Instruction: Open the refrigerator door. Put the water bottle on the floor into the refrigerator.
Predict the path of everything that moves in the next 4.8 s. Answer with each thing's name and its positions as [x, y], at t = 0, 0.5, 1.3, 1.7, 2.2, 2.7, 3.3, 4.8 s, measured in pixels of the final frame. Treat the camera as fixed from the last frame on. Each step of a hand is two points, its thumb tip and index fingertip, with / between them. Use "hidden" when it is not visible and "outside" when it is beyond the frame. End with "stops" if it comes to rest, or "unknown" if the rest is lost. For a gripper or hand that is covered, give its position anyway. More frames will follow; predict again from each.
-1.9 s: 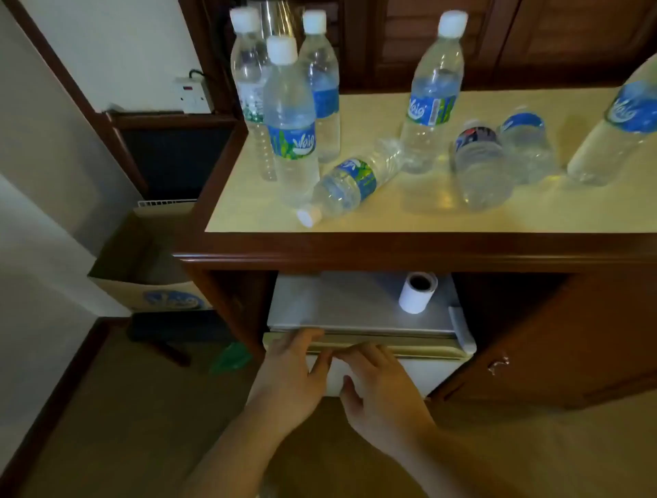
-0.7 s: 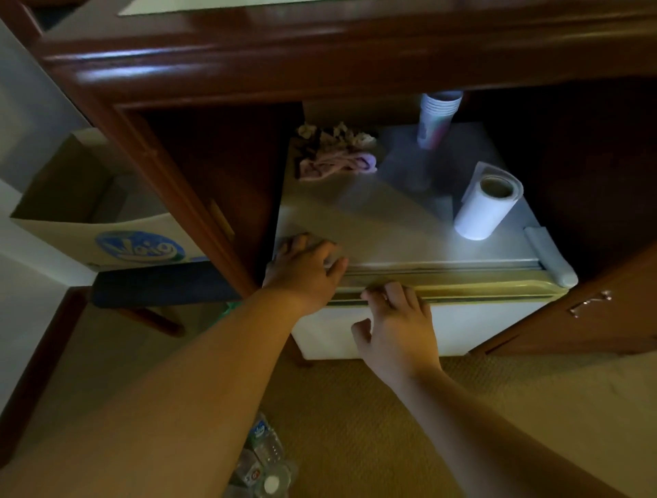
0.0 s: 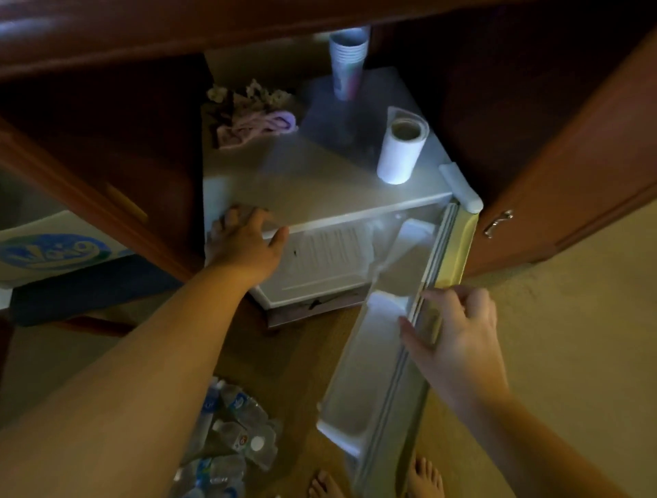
mini refrigerator door: [406, 344] [479, 369] [579, 319] [422, 268] stops
water bottle with white and green label: hidden hidden hidden outside outside outside outside [283, 396]
water bottle with white and green label: [261, 449] [261, 449] [261, 449] [261, 449] [261, 449] [261, 449] [261, 449] [292, 368]
left hand: [283, 228]/[267, 215] [287, 231]/[262, 212] [355, 236]/[332, 203] [355, 247]/[330, 209] [199, 435]/[185, 418] outside outside [250, 406]/[236, 413]
right hand: [406, 322]/[429, 297] [476, 297]/[507, 268] [514, 264]/[552, 227] [504, 268]/[558, 227] [279, 355]/[269, 314] [242, 472]/[218, 449] [264, 461]/[236, 459] [293, 362]/[282, 344]

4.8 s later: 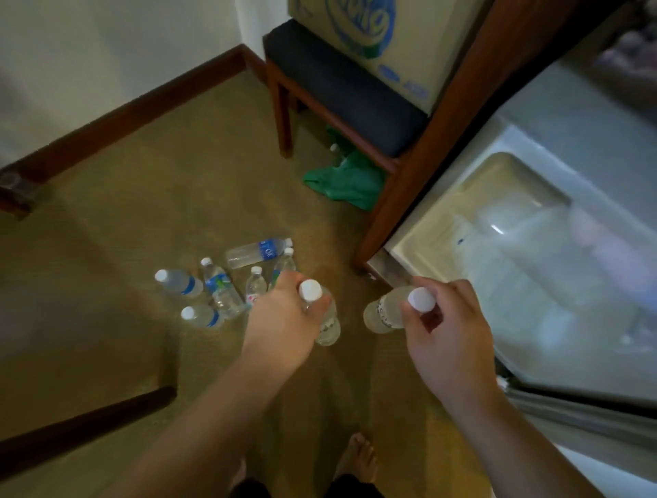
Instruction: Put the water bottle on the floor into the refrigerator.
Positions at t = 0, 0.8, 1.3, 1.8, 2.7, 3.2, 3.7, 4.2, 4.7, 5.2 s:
water bottle with white and green label: [322, 316] [487, 257] [505, 255] [513, 253] [533, 253] [554, 279] [563, 291] [574, 289] stops
water bottle with white and green label: [392, 311] [547, 288] [568, 285] [594, 294] [594, 302] stops
left hand: [328, 288]/[309, 277] [521, 249]/[507, 237] [538, 249]/[527, 234] [544, 244]/[536, 222] [540, 268]/[544, 236] [596, 287]/[586, 270] [603, 291]/[598, 269] [600, 306]/[602, 265] [493, 285]/[482, 281] [266, 249]/[256, 259]
right hand: [405, 308]/[415, 283] [571, 279]/[573, 283] [609, 282]/[602, 290] [640, 305]/[635, 297] [545, 302]/[576, 306] [493, 298]/[514, 291] [470, 302]/[497, 293] [468, 302]/[495, 293] [432, 282]/[428, 278] [298, 293]/[295, 286]

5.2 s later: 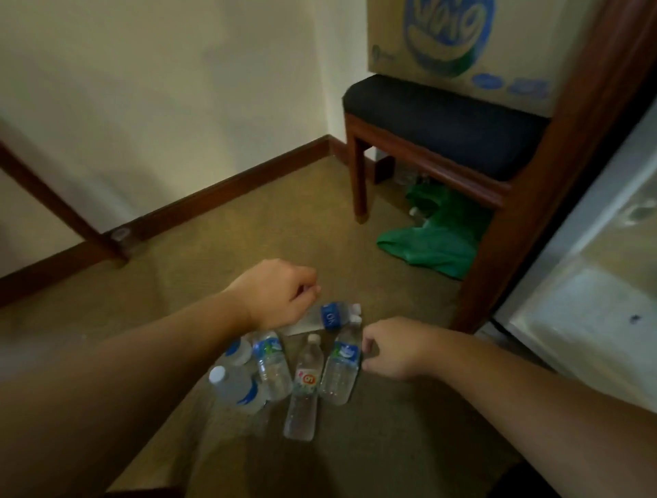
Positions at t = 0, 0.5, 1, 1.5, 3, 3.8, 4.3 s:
water bottle with blue Waig label: [238, 388] [232, 390] [231, 384] [325, 290] outside outside outside
water bottle with red O1 label: [305, 387] [298, 398] [296, 394] [398, 304] outside outside outside
left hand: [322, 286]/[308, 300] [226, 393]/[231, 363] [235, 372]/[233, 356] [331, 279]/[328, 261] outside outside outside
right hand: [362, 363]/[359, 354] [301, 356]/[307, 332] [293, 345]/[302, 335] [403, 278]/[413, 259] outside outside outside

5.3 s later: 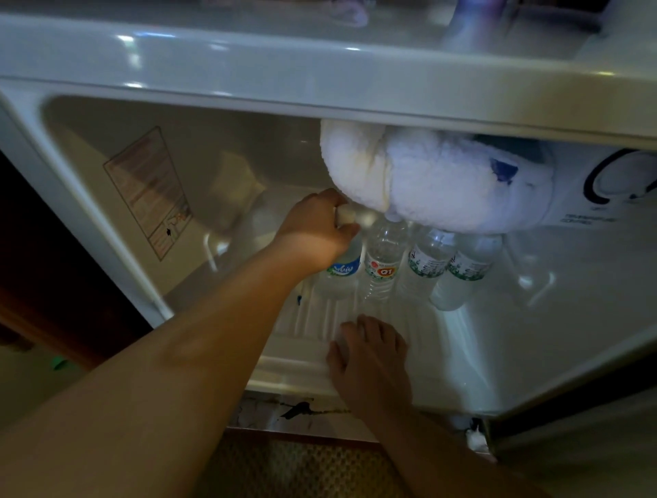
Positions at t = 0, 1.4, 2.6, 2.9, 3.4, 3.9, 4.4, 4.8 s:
water bottle with blue and green label: hidden hidden outside outside outside outside [125, 436] [210, 358]
water bottle with blue and green label: hidden hidden outside outside outside outside [269, 302] [289, 268]
left hand: [355, 225]/[344, 218] [296, 366]/[285, 352] outside outside outside outside [188, 424]/[167, 356] [260, 352]/[228, 293]
right hand: [336, 347]/[346, 339] [337, 355]/[342, 346] outside outside outside outside [250, 270]/[265, 259] [274, 240]/[290, 222]

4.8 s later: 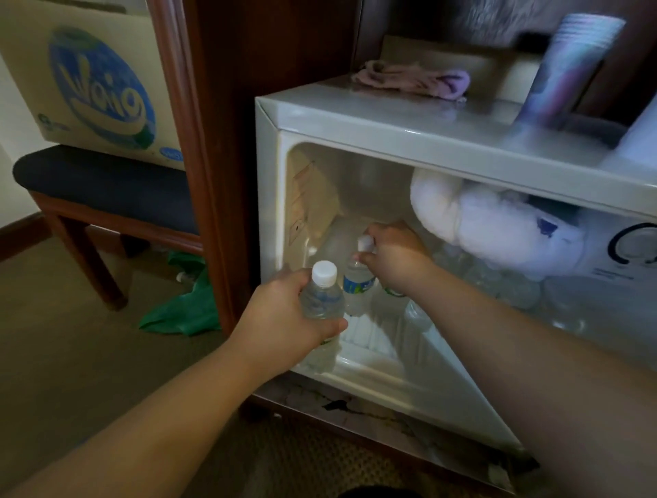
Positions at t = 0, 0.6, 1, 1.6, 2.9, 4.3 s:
water bottle with blue and green label: [322, 311] [332, 298] [334, 282] [346, 268] [335, 263] hidden
water bottle with blue OK label: [78, 461] [78, 461] [78, 461] [78, 461] [78, 461] [58, 480]
left hand: [348, 321]/[329, 278] [354, 306]/[333, 282] [355, 291]/[334, 268] [359, 272]/[338, 243] [345, 284]/[317, 283] outside
right hand: [356, 252]/[367, 241] [367, 237]/[380, 231] [381, 256]/[392, 238] [352, 371]/[351, 342] [352, 370]/[351, 343] [53, 471]/[25, 454]

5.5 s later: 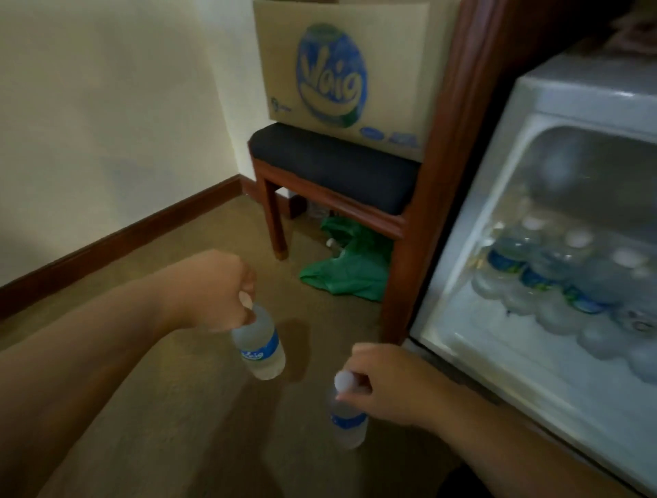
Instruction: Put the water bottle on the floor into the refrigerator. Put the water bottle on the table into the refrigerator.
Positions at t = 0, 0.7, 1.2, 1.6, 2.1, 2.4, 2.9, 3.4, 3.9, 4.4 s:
water bottle with blue Waig label: [258, 341] [558, 336] outside outside outside outside outside outside hidden hidden
water bottle with blue OK label: [348, 413] outside outside outside outside outside outside outside hidden hidden
left hand: [257, 312]/[252, 303] [563, 312]/[555, 293] outside outside outside outside outside [635, 420]/[616, 387] unknown
right hand: [333, 394]/[353, 390] outside outside outside [605, 446]/[636, 449] [610, 447]/[638, 451] [615, 442]/outside [639, 460]/outside unknown

